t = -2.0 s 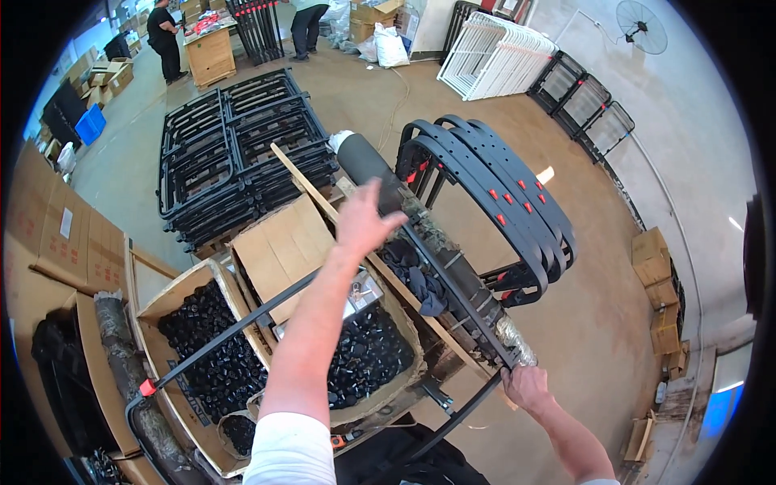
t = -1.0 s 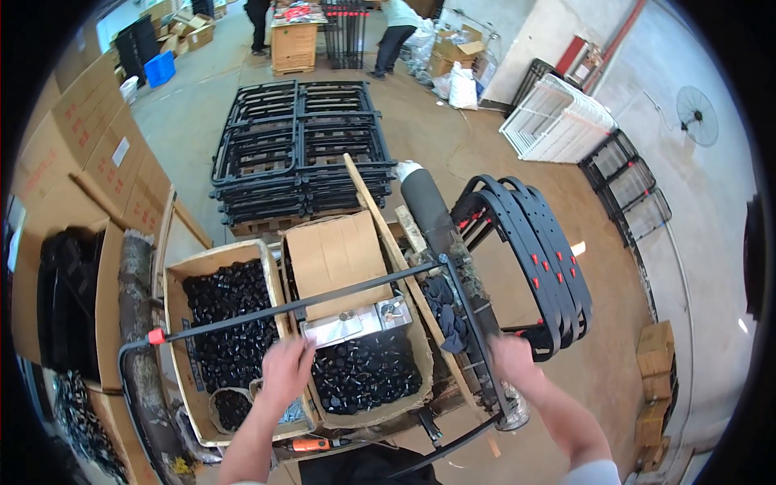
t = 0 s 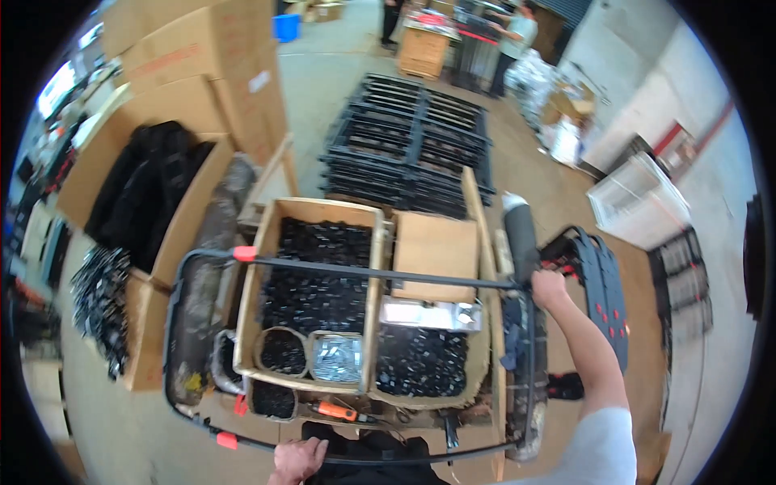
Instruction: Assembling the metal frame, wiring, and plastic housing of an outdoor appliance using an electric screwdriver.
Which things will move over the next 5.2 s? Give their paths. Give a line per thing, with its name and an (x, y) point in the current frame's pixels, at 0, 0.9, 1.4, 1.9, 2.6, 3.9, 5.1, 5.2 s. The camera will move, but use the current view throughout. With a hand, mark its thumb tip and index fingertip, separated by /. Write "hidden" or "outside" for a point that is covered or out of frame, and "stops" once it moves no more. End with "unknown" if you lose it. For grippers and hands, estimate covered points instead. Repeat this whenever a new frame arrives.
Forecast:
black metal tube frame with red clips: (376, 273) (375, 264) (373, 260) (372, 257) (376, 253) (387, 259) stops
black power cord with coloured wire ends: hidden hidden hidden hidden hidden (100, 246) (147, 391) (160, 402)
left hand: (326, 444)/(315, 451) (333, 437)/(325, 441) (334, 436)/(326, 437) (334, 434)/(328, 434) (335, 427)/(326, 429) (96, 232)/(99, 240) (145, 406)/(159, 415) (158, 412)/(172, 424)
right hand: (540, 291)/(540, 287) (531, 278)/(543, 279) (528, 275)/(542, 277) (531, 273)/(541, 275) (529, 266)/(538, 272) outside/(443, 483) (151, 384)/(149, 372) (164, 400)/(162, 388)

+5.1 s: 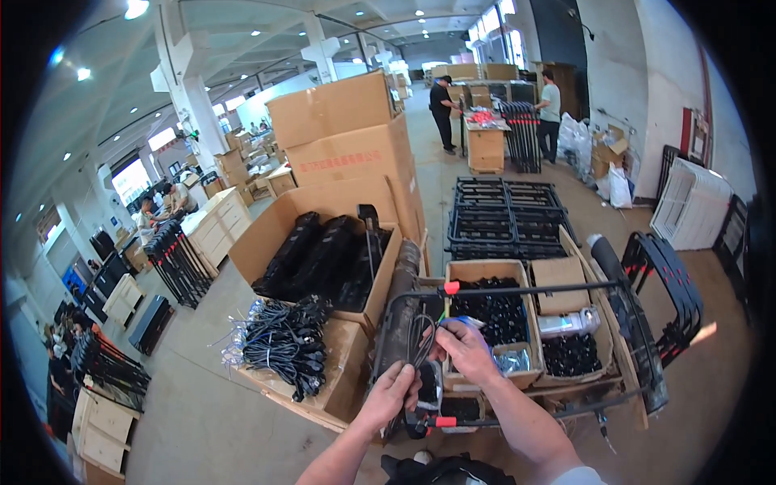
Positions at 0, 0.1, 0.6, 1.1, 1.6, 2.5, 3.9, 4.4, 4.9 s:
black power cord with coloured wire ends: (420, 349) (431, 356) (497, 403) (513, 428) (525, 464) (489, 478) (409, 460) (408, 455) (409, 452)
left hand: (410, 366)/(416, 379) (422, 370)/(428, 384) (493, 410)/(494, 429) (481, 465)/(477, 466) (468, 425)/(469, 403) (440, 451)/(454, 447) (404, 434)/(411, 439) (400, 431)/(408, 436) (380, 441)/(381, 440)
right hand: (437, 332)/(425, 333) (448, 341)/(437, 342) (538, 323)/(532, 331) (564, 334)/(557, 349) (528, 425)/(523, 443) (479, 458)/(484, 473) (410, 458)/(411, 469) (408, 455)/(407, 465) (408, 443)/(405, 454)

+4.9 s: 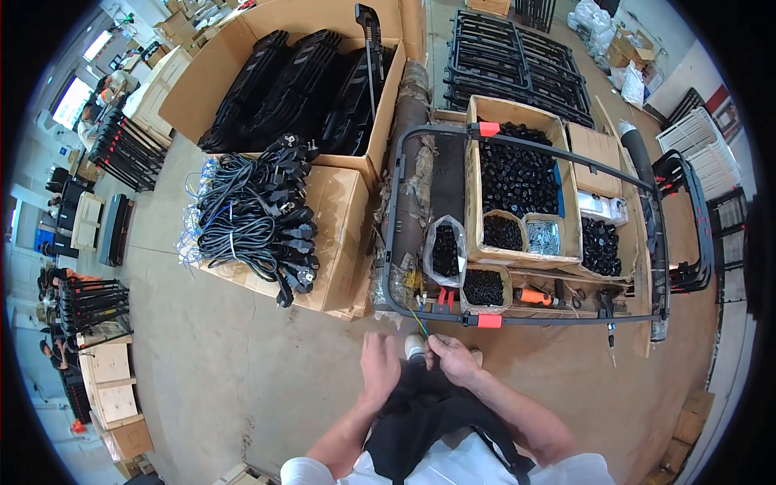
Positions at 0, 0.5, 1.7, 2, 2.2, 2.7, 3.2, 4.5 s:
black power cord with coloured wire ends: (432, 349) (425, 342) (418, 298) (416, 289) (415, 289) (419, 292) (424, 294) (429, 315)
left hand: (398, 340)/(396, 335) (424, 368)/(425, 370) (414, 326)/(422, 331) (419, 325)/(425, 328) stops
right hand: (430, 338)/(426, 351) (432, 324)/(442, 327) (430, 249)/(433, 261) (407, 259)/(411, 268) (408, 258)/(411, 266) (420, 263)/(417, 263) (442, 264)/(446, 260) (441, 327)/(438, 328)

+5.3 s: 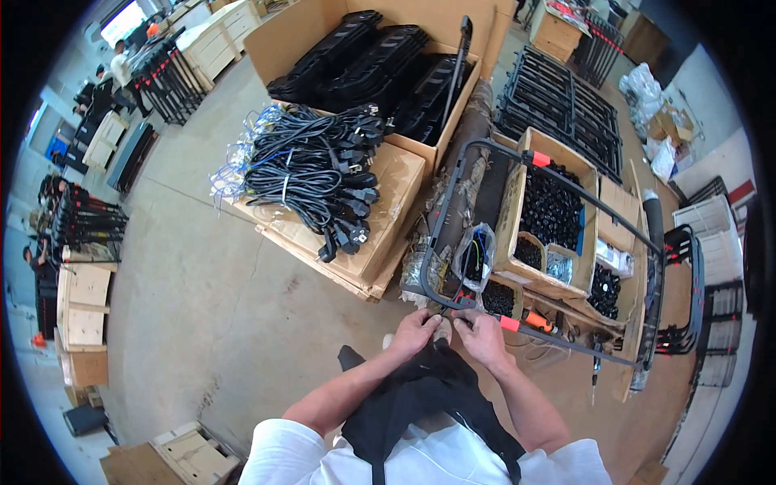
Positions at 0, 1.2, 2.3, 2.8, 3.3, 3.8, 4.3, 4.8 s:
black power cord with coloured wire ends: (445, 310) (434, 313) (437, 318) (444, 323) (435, 329) (433, 331) (427, 327) (428, 325)
red-handled pliers: (463, 297) (463, 297) (463, 297) (463, 297) (453, 342) (455, 351) (457, 350) (467, 356)
small black cord clip: (446, 313) (434, 318) (434, 321) (439, 329) (432, 336) (433, 338) hidden hidden
left hand: (438, 318)/(437, 321) (434, 323)/(436, 321) (433, 321)/(434, 329) (434, 324)/(438, 327) (432, 332)/(435, 333) (432, 331)/(434, 335) (425, 330)/(423, 330) (426, 330)/(428, 325)
right hand: (459, 325)/(455, 315) (447, 320)/(437, 314) (443, 333)/(439, 322) (451, 308)/(468, 304) (440, 355)/(443, 356) (440, 367)/(452, 345) (436, 377)/(450, 343) (443, 378)/(458, 342)

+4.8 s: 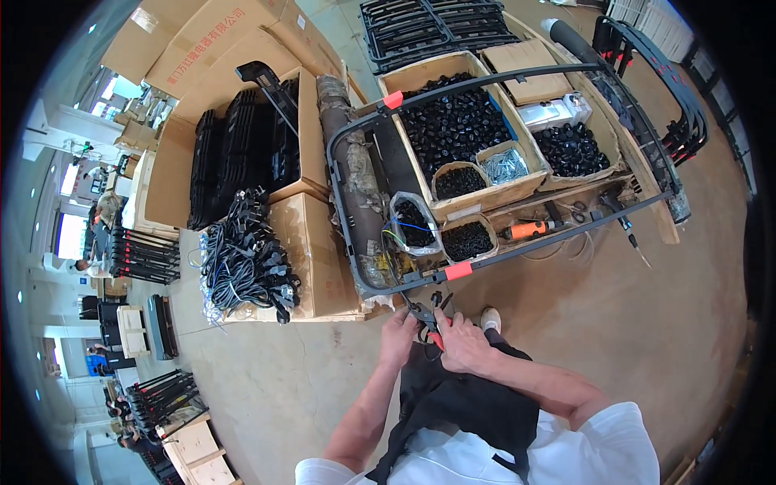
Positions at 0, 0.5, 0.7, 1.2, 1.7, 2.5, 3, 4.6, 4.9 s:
black power cord with coloured wire ends: (415, 310) (421, 319) (415, 315) (406, 308) (410, 307) (415, 303) (406, 252) (407, 312) (407, 312)
red-handled pliers: (430, 327) (422, 334) (406, 336) (393, 328) (398, 331) (441, 301) (444, 269) hidden hidden
black vented plastic housing cover: hidden hidden hidden hidden hidden hidden hidden (353, 182) (372, 201)
left hand: (414, 315)/(417, 309) (385, 274)/(380, 273) (399, 267)/(388, 271) (405, 258)/(398, 265) (404, 257)/(396, 265) (400, 259)/(392, 267) (403, 260)/(394, 261) (350, 252)/(351, 241) (347, 253)/(351, 239)
right hand: (451, 350)/(444, 310) (442, 341)/(430, 302) (431, 342)/(424, 301) (411, 338)/(419, 305) (420, 343)/(429, 304) (446, 312)/(456, 308) (442, 277)/(445, 274) (383, 213)/(394, 207) (403, 224)/(414, 214)

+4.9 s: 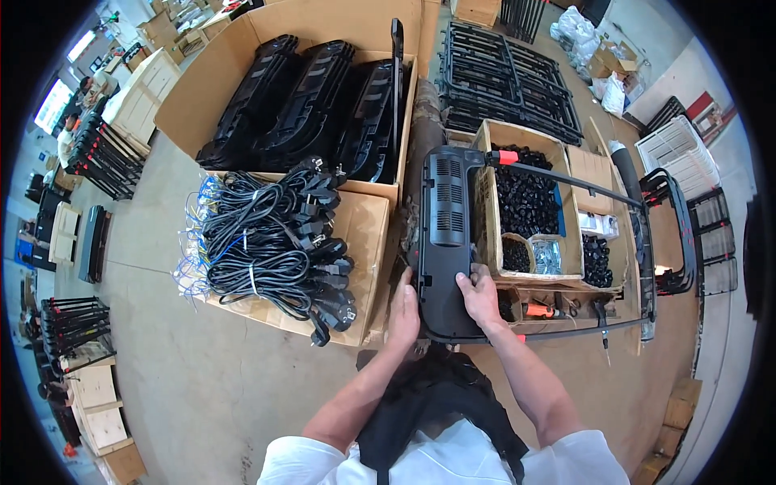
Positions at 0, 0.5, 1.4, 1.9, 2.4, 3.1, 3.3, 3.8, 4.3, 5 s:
black vented plastic housing cover: (446, 242) (448, 243) (443, 230) (443, 230) (443, 230) (443, 230) (443, 230) (443, 230) (443, 230) (446, 219)
orange electric screwdriver: (541, 310) (541, 310) (541, 310) (540, 308) (557, 315) (629, 342) (622, 324) (584, 299) (521, 239) (452, 223)
handful of small black screws: hidden hidden hidden (484, 312) (507, 313) (518, 304) (522, 314) (493, 312) (463, 283) hidden
left hand: (409, 287)/(407, 270) (420, 305)/(407, 279) (473, 320)/(479, 318) (490, 305)/(484, 310) (515, 305)/(514, 315) (523, 285)/(527, 294) (524, 289)/(531, 295) (492, 285)/(504, 287) (450, 262)/(469, 260) (467, 269)/(481, 265)
right hand: (460, 276)/(469, 268) (457, 288)/(465, 278) (523, 352)/(518, 354) (519, 307)/(515, 317) (541, 317)/(535, 313) (594, 352)/(605, 330) (584, 331)/(597, 307) (554, 309)/(561, 279) (501, 255)/(506, 221) (441, 239)/(437, 219)

